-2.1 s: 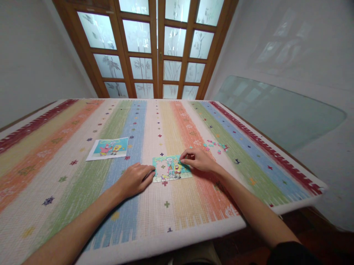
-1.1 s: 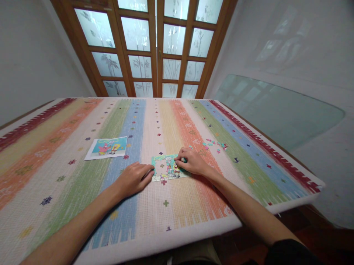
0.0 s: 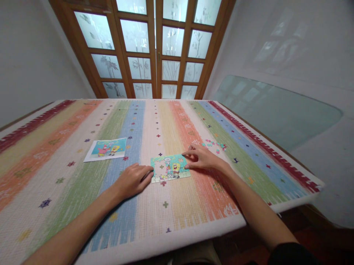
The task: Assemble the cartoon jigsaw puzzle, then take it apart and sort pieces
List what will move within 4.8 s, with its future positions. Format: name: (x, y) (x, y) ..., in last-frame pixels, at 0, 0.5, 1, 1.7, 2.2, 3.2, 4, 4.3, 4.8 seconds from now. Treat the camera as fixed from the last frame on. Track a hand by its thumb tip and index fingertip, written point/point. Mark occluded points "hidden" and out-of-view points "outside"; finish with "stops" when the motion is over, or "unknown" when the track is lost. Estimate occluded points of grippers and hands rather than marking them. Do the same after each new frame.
turquoise puzzle piece: (204, 145) (204, 145) (204, 145) (190, 151) (180, 159) stops
right hand: (185, 168)/(183, 160) (195, 150)/(193, 148) (208, 144)/(205, 143) (189, 150)/(189, 151) (181, 159)/(180, 160) (197, 141)/(197, 145) (227, 146)/(226, 147) stops

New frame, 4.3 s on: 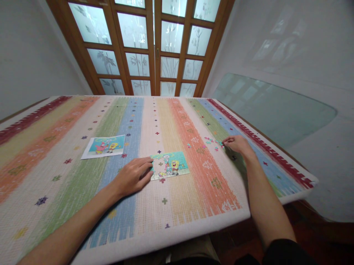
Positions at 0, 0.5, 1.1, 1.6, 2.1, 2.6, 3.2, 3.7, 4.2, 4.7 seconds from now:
pink and teal puzzle piece: (223, 147) (223, 147) (222, 148) (224, 147) (224, 148) (221, 148) (195, 150) (189, 146) (168, 158) (165, 160)
right hand: (225, 144)/(223, 145) (226, 143)/(224, 143) (223, 149)/(223, 149) (226, 147)/(224, 148) (226, 149)/(224, 149) (219, 149)/(224, 148) (195, 150)/(194, 151) (189, 148)/(190, 147) (168, 158)/(168, 157) (167, 164)/(164, 165)

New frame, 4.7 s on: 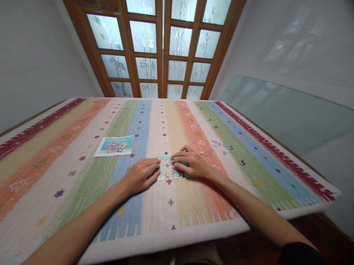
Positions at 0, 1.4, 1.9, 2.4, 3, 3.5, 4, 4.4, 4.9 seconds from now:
pink puzzle piece: hidden (202, 153) (202, 154) (199, 154) (170, 166) stops
right hand: (174, 166)/(170, 166) (176, 169)/(169, 165) (202, 156)/(202, 158) (200, 154)/(200, 155) (171, 168)/(170, 169) (170, 166)/(170, 167) (173, 166)/(168, 168) (182, 160)/(175, 158) (205, 141)/(203, 141)

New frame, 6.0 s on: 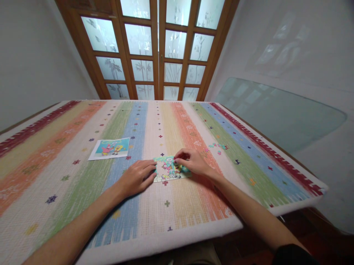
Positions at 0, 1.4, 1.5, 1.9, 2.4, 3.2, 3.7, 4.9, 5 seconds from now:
pink and green puzzle piece: (175, 160) (166, 172) stops
bright pink puzzle piece: (219, 153) (219, 153) (219, 153) hidden hidden (193, 152) (193, 152) (191, 151) (190, 151)
bunch of teal puzzle pieces: (220, 146) (220, 146) (220, 146) hidden hidden (198, 152) hidden (198, 150) (198, 150)
right hand: (176, 161)/(174, 162) (174, 171)/(167, 176) (176, 166)/(169, 169) (193, 146)/(190, 146) unknown

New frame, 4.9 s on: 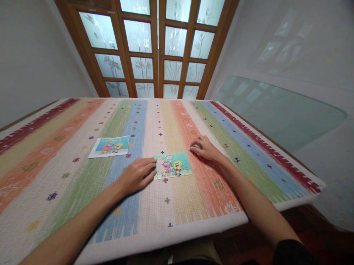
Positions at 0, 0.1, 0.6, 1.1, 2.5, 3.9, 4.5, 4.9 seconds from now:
bright pink puzzle piece: (191, 149) (190, 149) (187, 149) (167, 162) (161, 168) stops
right hand: (191, 148)/(192, 150) (190, 150)/(192, 150) (186, 149)/(187, 150) (172, 165)/(166, 166) (164, 180)/(159, 172) (188, 149)/(184, 147) (195, 146)/(195, 146) (196, 146)/(196, 147)

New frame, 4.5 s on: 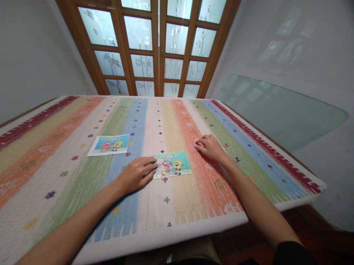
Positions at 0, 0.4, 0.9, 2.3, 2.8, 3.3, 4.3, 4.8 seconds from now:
pink and blue puzzle piece: hidden (196, 145) (195, 146) (173, 160) (170, 162) (167, 163) (163, 163) (162, 164)
right hand: (195, 145)/(195, 145) (196, 145)/(196, 146) (194, 145)/(196, 146) (175, 163)/(173, 162) (173, 169)/(169, 167) (172, 167)/(169, 164) (165, 171)/(161, 167) (169, 167)/(164, 160)

